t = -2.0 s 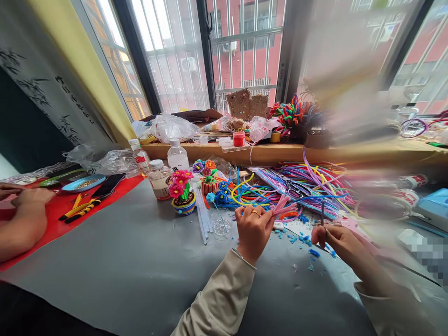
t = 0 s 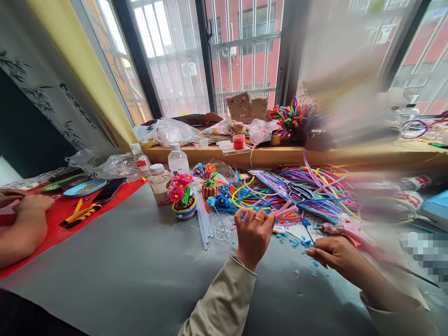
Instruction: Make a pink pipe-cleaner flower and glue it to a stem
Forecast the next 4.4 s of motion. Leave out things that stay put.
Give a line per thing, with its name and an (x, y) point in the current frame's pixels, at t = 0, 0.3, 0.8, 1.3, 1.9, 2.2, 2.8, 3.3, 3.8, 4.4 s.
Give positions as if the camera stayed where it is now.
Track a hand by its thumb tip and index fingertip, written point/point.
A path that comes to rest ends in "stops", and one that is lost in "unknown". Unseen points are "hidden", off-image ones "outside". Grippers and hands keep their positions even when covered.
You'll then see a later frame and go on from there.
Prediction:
right hand: (305, 249)/(327, 267) (304, 250)/(328, 264) (301, 248)/(321, 263) (313, 244)/(309, 256) (311, 251)/(308, 269) (306, 250)/(313, 270) (303, 247)/(319, 268) (301, 242)/(320, 267) (309, 250)/(309, 270) (313, 248)/(312, 273)

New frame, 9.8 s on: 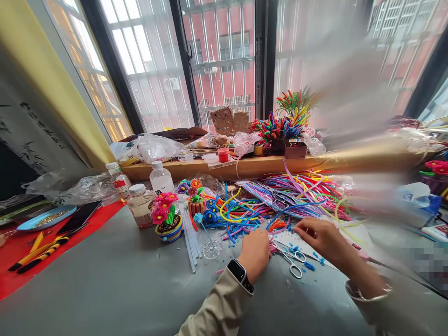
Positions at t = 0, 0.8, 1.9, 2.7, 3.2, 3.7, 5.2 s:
pink pipe-cleaner bundle: (270, 247) (261, 238) (261, 232) (263, 233) (268, 235) (260, 236) (253, 234)
left hand: (268, 254)/(266, 243) (267, 244)/(266, 242) (263, 230)/(264, 232) (265, 230)/(266, 232) (267, 230)/(271, 235) (265, 230)/(265, 235) (254, 223)/(254, 232)
right hand: (292, 237)/(295, 240) (302, 270)/(298, 262) (272, 228)/(269, 237) (264, 238)/(265, 239) (268, 237)/(265, 228) (271, 233)/(270, 237) (263, 251)/(261, 259)

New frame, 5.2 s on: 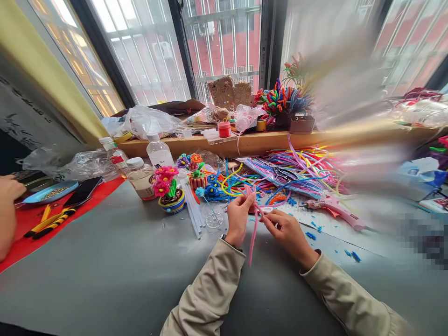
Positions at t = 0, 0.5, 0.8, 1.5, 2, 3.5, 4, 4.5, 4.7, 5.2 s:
pink pipe-cleaner bundle: (253, 204) (268, 209) (268, 208) (281, 202) (270, 211) (268, 225) (272, 214) (272, 213) (273, 215) (274, 217)
left hand: (255, 194)/(254, 202) (272, 206)/(266, 216) (265, 198)/(267, 202) (274, 208)/(276, 211) (268, 202)/(269, 205) (257, 199)/(252, 195) (273, 211)/(276, 213) (273, 210)/(269, 209) (276, 218)/(274, 217) (281, 225)/(280, 222)
right hand: (263, 219)/(260, 226) (268, 215)/(265, 223) (267, 212)/(266, 220) (284, 198)/(280, 201) (269, 215)/(270, 222) (266, 228)/(272, 236) (270, 217)/(270, 227) (273, 213)/(273, 218) stops

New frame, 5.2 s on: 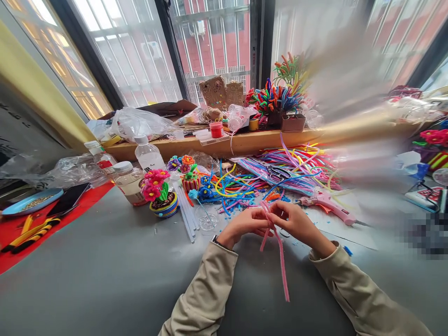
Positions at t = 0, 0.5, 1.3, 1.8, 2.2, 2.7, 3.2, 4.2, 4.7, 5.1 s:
pink pipe-cleaner bundle: (268, 217) (271, 215) (266, 213) (269, 212) (267, 208) (269, 221) (270, 208) (269, 208) (268, 206) (263, 207)
left hand: (275, 224)/(275, 221) (274, 218)/(272, 219) (267, 206)/(266, 208) (265, 206)/(261, 207) (258, 200)/(259, 200) (269, 208)/(267, 208) (262, 198)/(263, 197) (269, 210)/(270, 209) (269, 207)/(271, 211) (263, 204)/(264, 207)
right hand: (266, 214)/(270, 219) (273, 210)/(277, 215) (271, 212)/(269, 215) (267, 214)/(268, 219) (267, 206)/(263, 210) (264, 220)/(268, 226) (269, 207)/(270, 214) (275, 207)/(273, 208) (274, 206)/(271, 207) (267, 213)/(267, 218)

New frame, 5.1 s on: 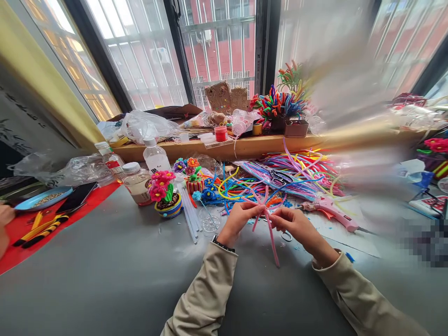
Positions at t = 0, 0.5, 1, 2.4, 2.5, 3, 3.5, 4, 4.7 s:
left hand: (266, 207)/(267, 211) (270, 214)/(270, 215) (270, 213)/(270, 214) (268, 208)/(270, 207) (268, 208)/(270, 207) (275, 213)/(274, 217) (274, 214)/(275, 220) (267, 204)/(268, 210) (264, 203)/(264, 206)
right hand: (270, 216)/(270, 222) (269, 217)/(266, 223) (270, 216)/(269, 225) (273, 206)/(268, 209) (273, 207)/(268, 209) (273, 209)/(269, 210) (273, 209)/(268, 213) (270, 212)/(268, 210) (271, 214)/(268, 211)

